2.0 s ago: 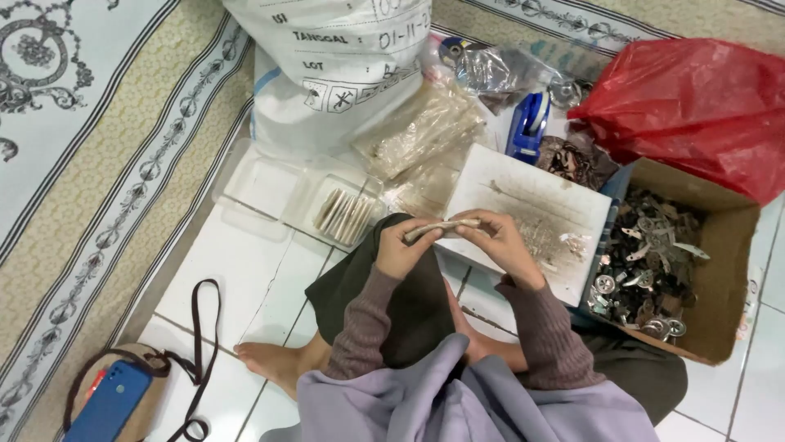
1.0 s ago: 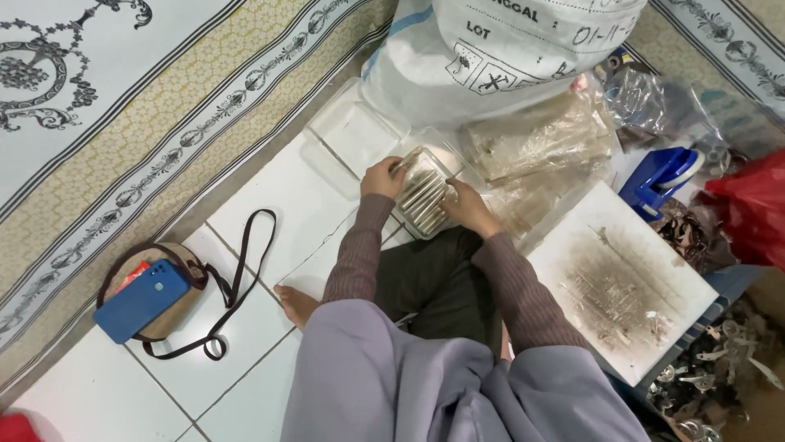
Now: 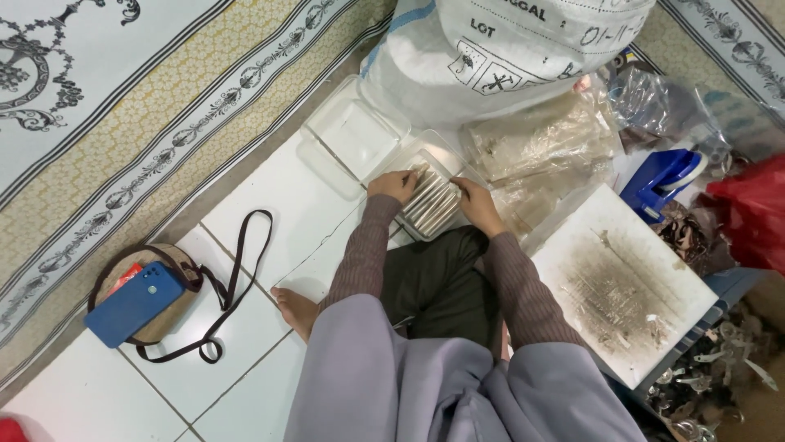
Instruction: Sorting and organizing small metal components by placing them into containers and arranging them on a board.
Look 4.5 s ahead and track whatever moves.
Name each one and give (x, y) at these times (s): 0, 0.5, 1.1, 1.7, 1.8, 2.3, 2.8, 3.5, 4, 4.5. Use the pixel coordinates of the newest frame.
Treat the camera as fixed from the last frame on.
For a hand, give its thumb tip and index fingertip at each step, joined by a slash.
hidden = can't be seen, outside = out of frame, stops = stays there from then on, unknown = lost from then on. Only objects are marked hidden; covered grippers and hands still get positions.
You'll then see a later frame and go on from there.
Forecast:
brown patterned cloth: (688, 236) (688, 236) (688, 236) (688, 236) (688, 236) (691, 249) (666, 302) (644, 291) stops
left hand: (413, 174)/(410, 175) (406, 172)/(411, 167) (515, 189)/(521, 184) (662, 277)/(669, 265) (651, 272)/(657, 265) (656, 282)/(661, 279) (617, 306)/(620, 298) (607, 305)/(609, 299) (606, 287)/(594, 291) (600, 304)/(601, 303)
right hand: (465, 193)/(450, 178) (469, 190)/(457, 178) (598, 208)/(593, 196) (714, 280)/(711, 276) (697, 272)/(699, 268) (706, 267)/(697, 263) (635, 323)/(638, 320) (617, 322)/(625, 312) (635, 322)/(634, 318) (635, 325)/(626, 330)

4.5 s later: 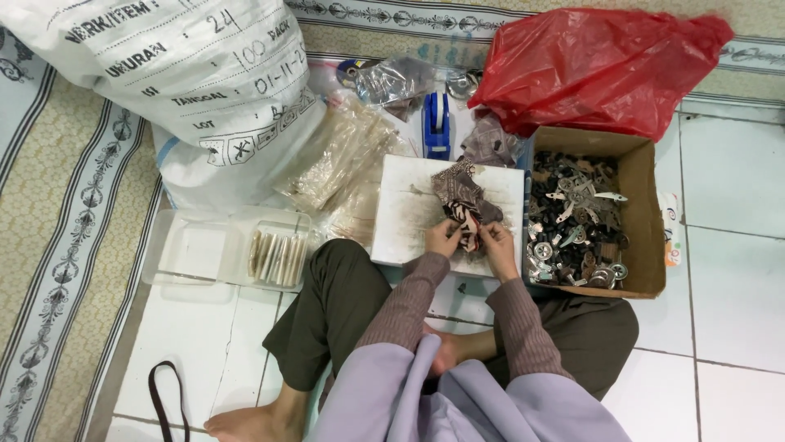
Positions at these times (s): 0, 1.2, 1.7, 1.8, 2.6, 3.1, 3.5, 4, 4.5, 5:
brown patterned cloth: (464, 201) (463, 204) (465, 203) (465, 203) (463, 205) (464, 205) (464, 205) (464, 236) (465, 259) (471, 261)
left hand: (458, 229)/(459, 227) (459, 223)/(454, 235) (460, 230)/(458, 226) (462, 229)/(458, 228) (461, 229)/(459, 231) (464, 233)/(460, 229) (459, 228)/(462, 229) (451, 234)/(439, 228) (448, 235)/(457, 226) (438, 236)/(446, 234)
right hand: (480, 225)/(479, 233) (484, 224)/(484, 225) (491, 223)/(490, 223) (490, 224)/(489, 221) (492, 221)/(490, 226) (488, 222)/(486, 232) (475, 228)/(472, 232) (480, 228)/(482, 242) (487, 242)/(491, 253) (552, 224)/(525, 204)

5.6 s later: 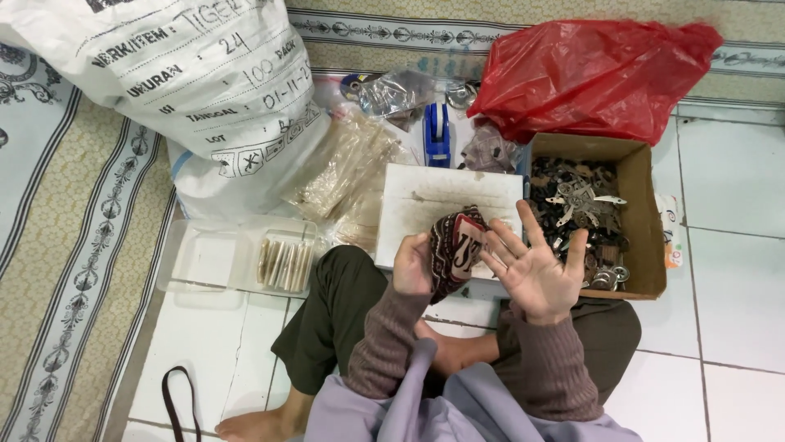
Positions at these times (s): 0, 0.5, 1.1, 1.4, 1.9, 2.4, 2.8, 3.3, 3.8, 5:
brown patterned cloth: (455, 250) (457, 243) (459, 259) (460, 261) (441, 243) (458, 269) (454, 268) (460, 260) (511, 257) (455, 264)
left hand: (423, 235)/(443, 224) (443, 257)/(439, 248) (445, 234)/(441, 242) (449, 232)/(442, 242) (419, 233)/(424, 225) (426, 248)/(457, 221) (435, 244)/(446, 225) (429, 235)/(419, 256) (466, 253)/(483, 236) (444, 252)/(441, 239)
right hand: (584, 233)/(521, 203) (570, 243)/(488, 243) (463, 262)/(464, 258) (466, 261)/(481, 271) (507, 271)/(507, 240) (482, 247)/(463, 248) (477, 248)/(458, 251) (489, 221)/(483, 252) (538, 206)/(524, 241) (464, 242)/(466, 238)

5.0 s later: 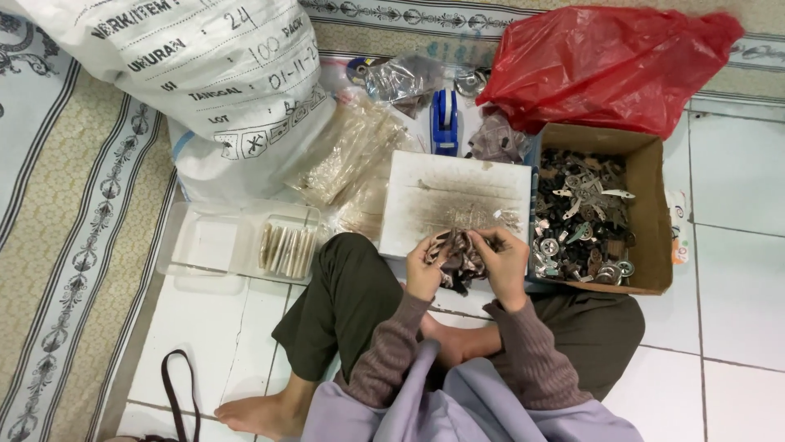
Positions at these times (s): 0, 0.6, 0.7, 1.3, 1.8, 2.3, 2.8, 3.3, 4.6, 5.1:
brown patterned cloth: (459, 257) (468, 232) (474, 230) (489, 228) (511, 121) (498, 133) stops
left hand: (450, 246)/(447, 232) (469, 245)/(469, 237) (473, 251)/(475, 244) (476, 242)/(466, 239) (491, 143)/(487, 110) (568, 215)/(568, 206) (551, 261)/(553, 233) (542, 240)/(548, 218) (550, 238)/(553, 234) (549, 249)/(546, 244)
right hand: (471, 236)/(474, 232) (473, 243)/(468, 233) (483, 238)/(475, 226) (504, 214)/(488, 213) (530, 134)/(548, 103) (606, 228)/(612, 223) (556, 263)/(566, 237) (573, 235)/(593, 231) (572, 256)/(598, 245) (586, 252)/(586, 241)

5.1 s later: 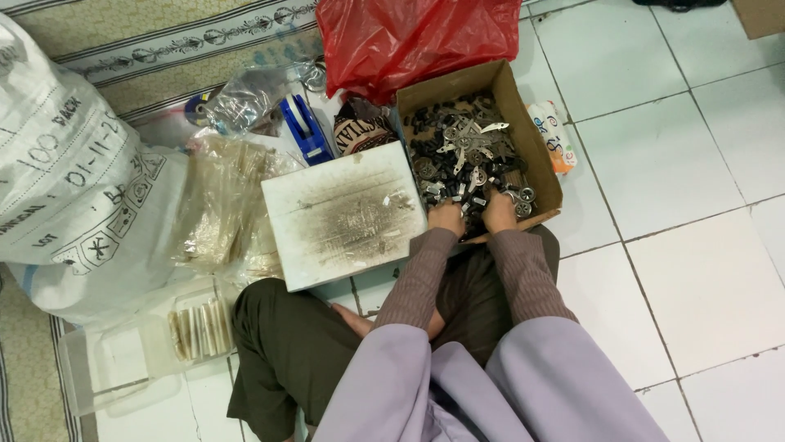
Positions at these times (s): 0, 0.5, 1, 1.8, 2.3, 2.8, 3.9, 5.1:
round-headed metal component: hidden (488, 190) (481, 200) (472, 198) (471, 196) (462, 189) (395, 199) (400, 180)
left hand: (460, 219)/(456, 213) (456, 214)/(456, 207) (459, 210)/(455, 201) (454, 213)/(451, 197) (465, 199)/(466, 193) (454, 191)/(456, 180) (392, 219)/(390, 205) (433, 194)/(425, 174)
right hand: (492, 208)/(490, 197) (492, 193)/(503, 173) (488, 199)/(490, 186) (473, 199)/(480, 188) (475, 197)/(476, 187) (465, 193)/(466, 193) (392, 232)/(395, 205) (472, 186)/(473, 180)

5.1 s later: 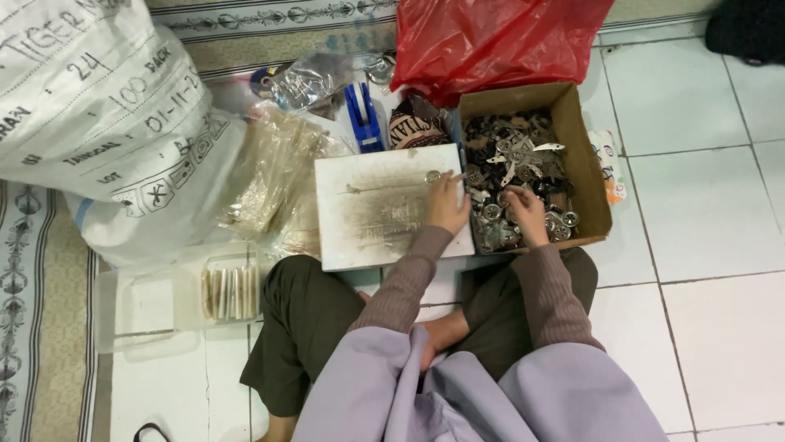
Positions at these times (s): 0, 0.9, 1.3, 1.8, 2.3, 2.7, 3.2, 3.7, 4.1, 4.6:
round-headed metal component: hidden hidden (520, 210) (509, 203) (444, 186) (400, 188) (412, 185) stops
left hand: (467, 195)/(461, 174) (496, 215)/(498, 207) (500, 215)/(497, 207) (502, 211)/(504, 202) (443, 195)/(451, 181) (409, 200)/(407, 181) (419, 207)/(418, 190) (418, 205)/(415, 183) (484, 202)/(489, 188) (492, 215)/(493, 211)
right hand: (507, 193)/(508, 187) (510, 209)/(517, 204) (524, 202)/(526, 197) (512, 209)/(513, 195) (476, 207)/(478, 188) (416, 214)/(421, 187) (422, 208)/(429, 187) (427, 208)/(435, 182) (515, 191)/(512, 185) (503, 228)/(510, 216)

